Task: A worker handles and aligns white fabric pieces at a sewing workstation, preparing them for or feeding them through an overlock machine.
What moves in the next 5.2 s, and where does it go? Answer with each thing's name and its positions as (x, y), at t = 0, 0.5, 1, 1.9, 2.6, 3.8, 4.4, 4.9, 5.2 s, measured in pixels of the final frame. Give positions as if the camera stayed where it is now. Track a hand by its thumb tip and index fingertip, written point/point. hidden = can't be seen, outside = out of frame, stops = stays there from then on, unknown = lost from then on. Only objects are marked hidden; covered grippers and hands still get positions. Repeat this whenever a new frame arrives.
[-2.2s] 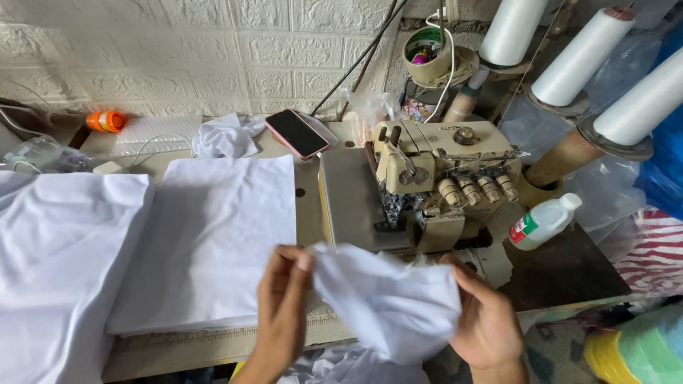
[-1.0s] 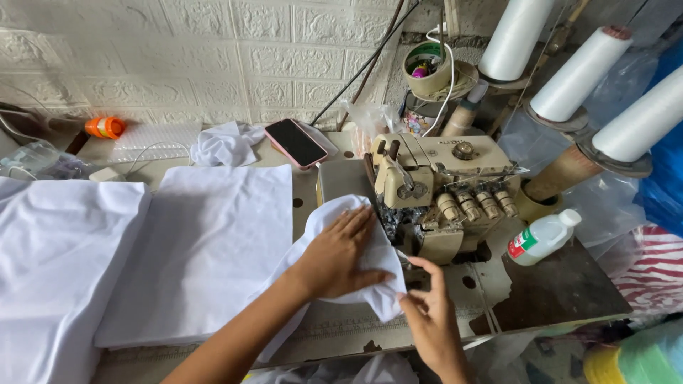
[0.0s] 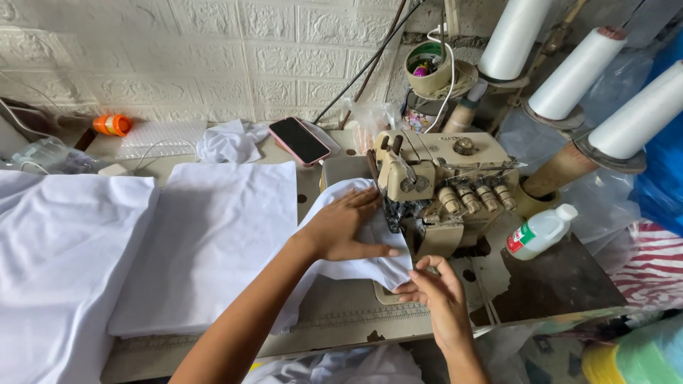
white fabric piece: (352, 243) (337, 274) (363, 293) (357, 264) (371, 262) (367, 309) (336, 374) (314, 376) (314, 376)
left hand: (392, 255)/(381, 203) (377, 289)/(379, 273) (341, 285)/(304, 293) (306, 248)/(293, 278) (330, 307)/(334, 297) (322, 345)/(320, 339) (280, 327)/(283, 305) (270, 313)/(271, 311) (267, 305)/(269, 303)
right hand: (415, 275)/(417, 271) (419, 290)/(378, 294) (409, 355)/(394, 323) (431, 344)/(429, 298) (436, 340)/(424, 309) (394, 294)/(383, 289) outside/(381, 363) (344, 344)/(342, 343) (292, 307)/(286, 292)

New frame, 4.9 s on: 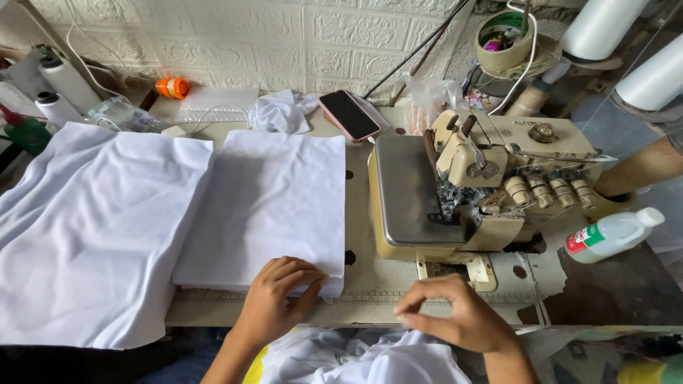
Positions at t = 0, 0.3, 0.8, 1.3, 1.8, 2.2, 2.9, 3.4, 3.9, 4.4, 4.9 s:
white fabric piece: (272, 209) (272, 208) (273, 207) (273, 206) (273, 205) (273, 204) (274, 204) (275, 202) (275, 196) (278, 90) (386, 273)
left hand: (323, 281)/(324, 280) (321, 273)/(323, 271) (314, 274)/(318, 270) (325, 277)/(329, 270) (321, 268)/(322, 266) (317, 258)/(319, 261) (313, 235)/(317, 238) (314, 240)/(313, 237) (198, 255)/(210, 248) (152, 97)/(155, 83) (287, 198)/(281, 220)
right hand: (401, 321)/(397, 320) (346, 279)/(341, 263) (341, 291)/(342, 278) (338, 273)/(340, 277) (340, 268)/(340, 238) (338, 265)/(336, 264) (328, 240)/(322, 227) (326, 237)/(329, 231) (334, 204)/(341, 208) (420, 66)/(421, 69) (509, 213)/(509, 217)

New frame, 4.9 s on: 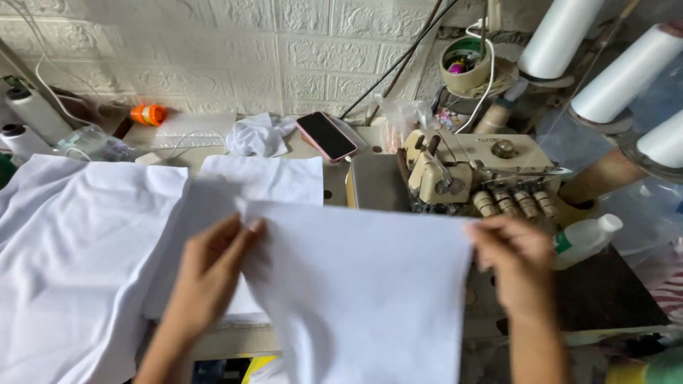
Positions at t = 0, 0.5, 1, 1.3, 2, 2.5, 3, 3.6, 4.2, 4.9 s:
white fabric piece: (363, 293) (342, 293) (348, 290) (350, 295) (396, 323) (409, 310) (395, 244) (410, 274) (445, 306) (470, 313)
left hand: (257, 226)/(251, 247) (417, 268)/(415, 236) (424, 256)/(414, 222) (427, 257)/(409, 221) (370, 325)/(382, 337) (394, 353)/(417, 338) (394, 270)/(404, 250) (429, 338)/(445, 302) (420, 298)/(417, 296) (378, 264)/(384, 262)
right hand: (473, 229)/(473, 233) (430, 247)/(429, 240) (422, 292)/(423, 279) (421, 342)/(417, 336) (448, 369)/(446, 367) (456, 361)/(459, 363) (444, 248)/(442, 250) (449, 261)/(436, 266) (503, 292)/(499, 307) (544, 307)/(531, 318)

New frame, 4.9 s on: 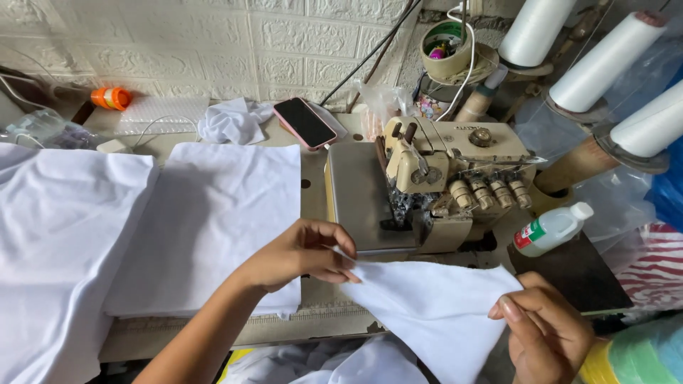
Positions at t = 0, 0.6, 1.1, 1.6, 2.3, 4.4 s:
white fabric piece: (438, 311) (430, 319) (357, 322) (347, 297) (327, 286) (386, 306)
left hand: (347, 262)/(353, 259) (352, 248)/(354, 255) (361, 216)/(361, 240) (263, 197)/(266, 224) (393, 265)/(390, 227) (343, 373)/(359, 330)
right hand: (510, 306)/(498, 315) (519, 331)/(511, 350) (446, 283)/(419, 241) (419, 261)/(419, 259) (403, 258)/(417, 236) (438, 356)/(443, 357)

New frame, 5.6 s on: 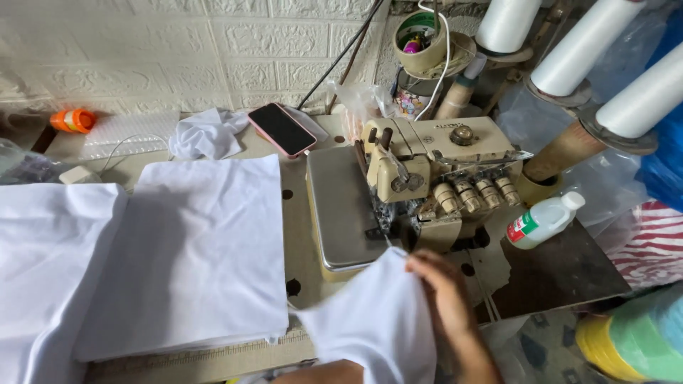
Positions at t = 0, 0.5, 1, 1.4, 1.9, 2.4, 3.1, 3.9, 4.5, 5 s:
white fabric piece: (376, 318) (416, 331) (365, 317) (364, 311) (353, 332) (358, 347) (342, 261) (328, 283) (342, 307) (345, 290)
left hand: (358, 357)/(378, 340) (395, 337)/(389, 314) (348, 286)/(351, 310) (328, 281)/(342, 259) (316, 347)/(319, 348) (317, 294)/(297, 300) (397, 267)/(371, 200) (389, 375)/(389, 348) (304, 274)/(288, 286) (288, 263)/(286, 266)
right hand: (415, 262)/(408, 268) (450, 286)/(441, 299) (393, 342)/(413, 288) (386, 322)/(381, 317) (407, 304)/(400, 306) (434, 341)/(429, 329) (405, 284)/(392, 279) (403, 287)/(355, 302) (247, 291)/(229, 288) (377, 340)/(346, 324)

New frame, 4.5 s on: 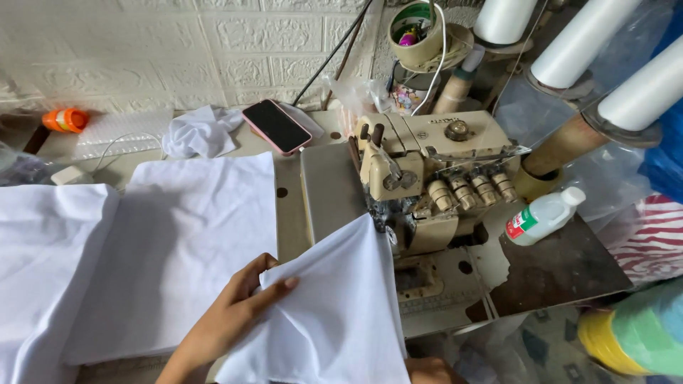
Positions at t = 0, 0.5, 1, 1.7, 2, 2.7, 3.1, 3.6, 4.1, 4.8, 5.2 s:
white fabric piece: (336, 309) (338, 293) (336, 299) (358, 296) (346, 293) (303, 266) (348, 306) outside outside stops
left hand: (295, 278)/(279, 290) (278, 267)/(276, 269) (258, 275)/(276, 306) (318, 351)/(331, 333) (305, 347)/(309, 320) (293, 345)/(301, 319) (335, 358)/(344, 326) (251, 350)/(254, 332) (247, 333)/(252, 333) (231, 316)/(240, 321) (239, 332)/(249, 329)
right hand: (241, 293)/(223, 290) (371, 344)/(339, 328) (391, 372)/(385, 350) (403, 359)/(409, 355) (428, 359)/(415, 374) (332, 280)/(324, 261) (399, 278)/(395, 264) outside/(382, 357) outside (258, 338)/(251, 341) (254, 327)/(246, 325)

